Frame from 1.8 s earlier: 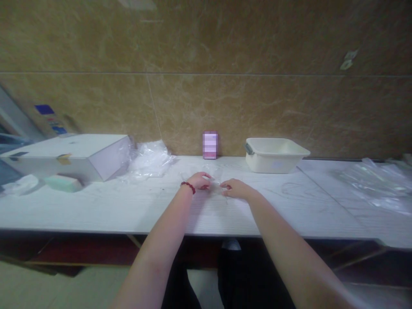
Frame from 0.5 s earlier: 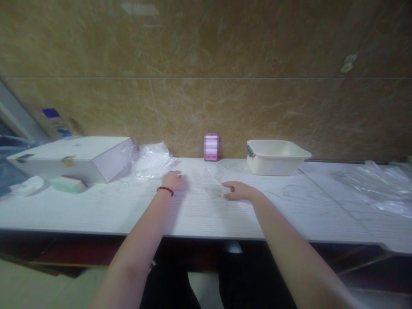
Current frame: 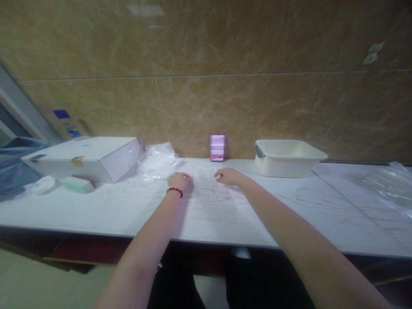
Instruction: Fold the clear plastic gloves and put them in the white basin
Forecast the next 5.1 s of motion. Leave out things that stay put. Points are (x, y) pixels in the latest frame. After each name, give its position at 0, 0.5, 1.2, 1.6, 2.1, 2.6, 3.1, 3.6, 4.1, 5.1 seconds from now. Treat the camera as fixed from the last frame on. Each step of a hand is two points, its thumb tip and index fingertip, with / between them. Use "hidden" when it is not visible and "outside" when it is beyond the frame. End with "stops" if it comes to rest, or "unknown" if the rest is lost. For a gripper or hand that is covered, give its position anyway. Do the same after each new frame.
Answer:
clear plastic glove: (208, 184) (203, 186) (207, 190) (210, 192) (210, 194) stops
left hand: (190, 177)/(186, 177) (194, 174)/(195, 174) (197, 187)/(197, 181) (198, 183)/(198, 183) (197, 185)/(199, 181) (201, 188)/(202, 182) (199, 189)/(200, 182) (201, 184)/(201, 179) (201, 188)/(201, 181) (199, 190)/(199, 180)
right hand: (217, 179)/(214, 177) (199, 175)/(193, 166) (205, 173)/(200, 171) (212, 178)/(207, 179) (212, 182)/(207, 182) (214, 184)/(209, 186) (215, 183)/(210, 185) (218, 178)/(211, 177) (212, 182)/(211, 180) (219, 184)/(219, 179)

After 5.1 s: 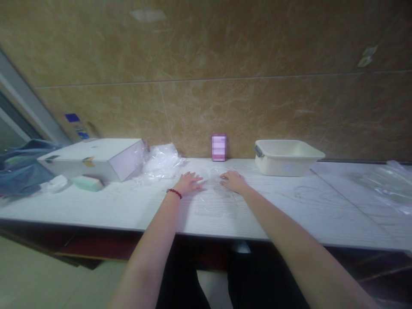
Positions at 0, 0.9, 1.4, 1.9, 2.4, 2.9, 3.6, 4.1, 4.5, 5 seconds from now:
left hand: (202, 188)/(201, 179) (208, 226)/(211, 201) (207, 206)/(210, 205) (204, 229)/(210, 213) (203, 221)/(211, 217) (204, 219)/(214, 214) (207, 214)/(214, 211) (205, 191)/(205, 194) (203, 189)/(203, 189) (204, 188)/(205, 185)
right hand: (220, 183)/(220, 178) (232, 209)/(229, 209) (233, 211)/(227, 191) (233, 215)/(222, 211) (235, 220)/(225, 216) (234, 219)/(221, 214) (234, 213)/(223, 210) (232, 189)/(234, 192) (230, 189)/(232, 186) (230, 188)/(229, 181)

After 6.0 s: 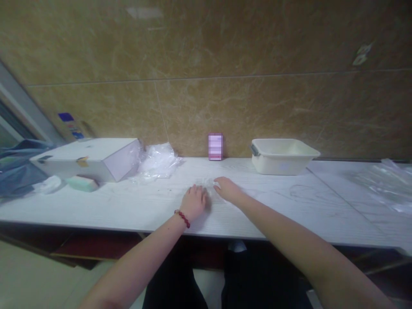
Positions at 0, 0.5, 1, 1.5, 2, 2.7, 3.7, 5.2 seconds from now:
clear plastic glove: (211, 191) (202, 190) (202, 189) (208, 190) (215, 190) (217, 190) (219, 181) (215, 184)
left hand: (205, 196)/(202, 187) (194, 196)/(191, 186) (197, 183)/(195, 176) (207, 193)/(209, 183) (205, 197)/(205, 182) (218, 208)/(217, 193) (214, 182)/(217, 185) (205, 180)/(208, 175)
right hand: (215, 186)/(214, 181) (206, 193)/(204, 185) (206, 194)/(204, 185) (207, 196)/(204, 184) (227, 201)/(225, 182) (227, 204)/(228, 204) (226, 169)/(223, 172) (225, 181)/(222, 178)

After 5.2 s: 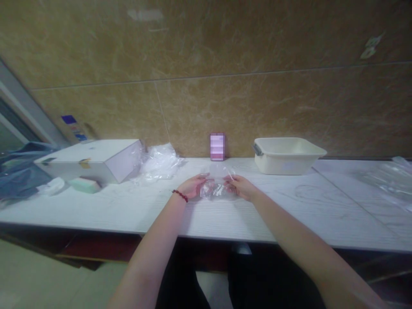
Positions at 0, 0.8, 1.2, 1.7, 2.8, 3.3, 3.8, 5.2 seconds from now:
left hand: (207, 181)/(209, 175) (206, 174)/(213, 178) (207, 175)/(216, 182) (205, 172)/(209, 179) (204, 170)/(207, 173) (207, 172)/(209, 175) (208, 176)/(207, 166) (212, 197)/(216, 185)
right hand: (227, 181)/(224, 179) (228, 179)/(232, 179) (229, 180)/(233, 178) (229, 182)/(232, 180) (223, 183)/(222, 182) (224, 182)/(223, 181) (224, 181)/(225, 181) (215, 193)/(214, 183)

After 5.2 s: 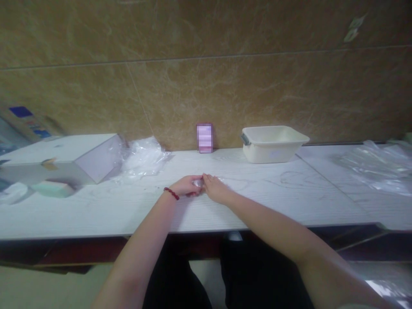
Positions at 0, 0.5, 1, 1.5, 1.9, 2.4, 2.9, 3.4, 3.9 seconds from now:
clear plastic glove: (200, 184) (202, 182) (204, 182) (205, 183) (207, 184) (205, 184) (207, 182) (201, 180) (205, 169)
left hand: (200, 190)/(205, 177) (197, 185)/(199, 176) (213, 183)/(216, 173) (208, 187)/(209, 177) (206, 188)/(203, 178) (196, 184)/(196, 180) (195, 178)/(194, 180) (198, 172)/(198, 172) (201, 172)/(200, 169)
right hand: (203, 186)/(203, 175) (205, 187)/(208, 176) (212, 184)/(209, 175) (211, 185)/(208, 177) (211, 186)/(210, 176) (215, 191)/(217, 174) (218, 173)/(215, 171) (207, 181)/(205, 177) (212, 174)/(212, 174)

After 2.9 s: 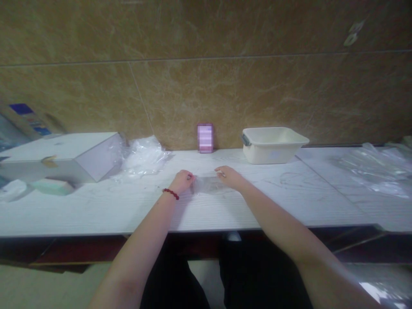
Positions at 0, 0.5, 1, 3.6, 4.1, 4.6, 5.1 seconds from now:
clear plastic glove: (207, 182) (201, 180) (205, 169) hidden hidden hidden hidden
left hand: (195, 177)/(194, 179) (198, 172)/(198, 172) (202, 172)/(200, 169) (200, 175)/(203, 175) (192, 168)/(193, 169) (149, 163)/(151, 162) (148, 163)/(144, 159)
right hand: (218, 173)/(215, 171) (207, 181)/(206, 177) (212, 173)/(213, 174) unknown

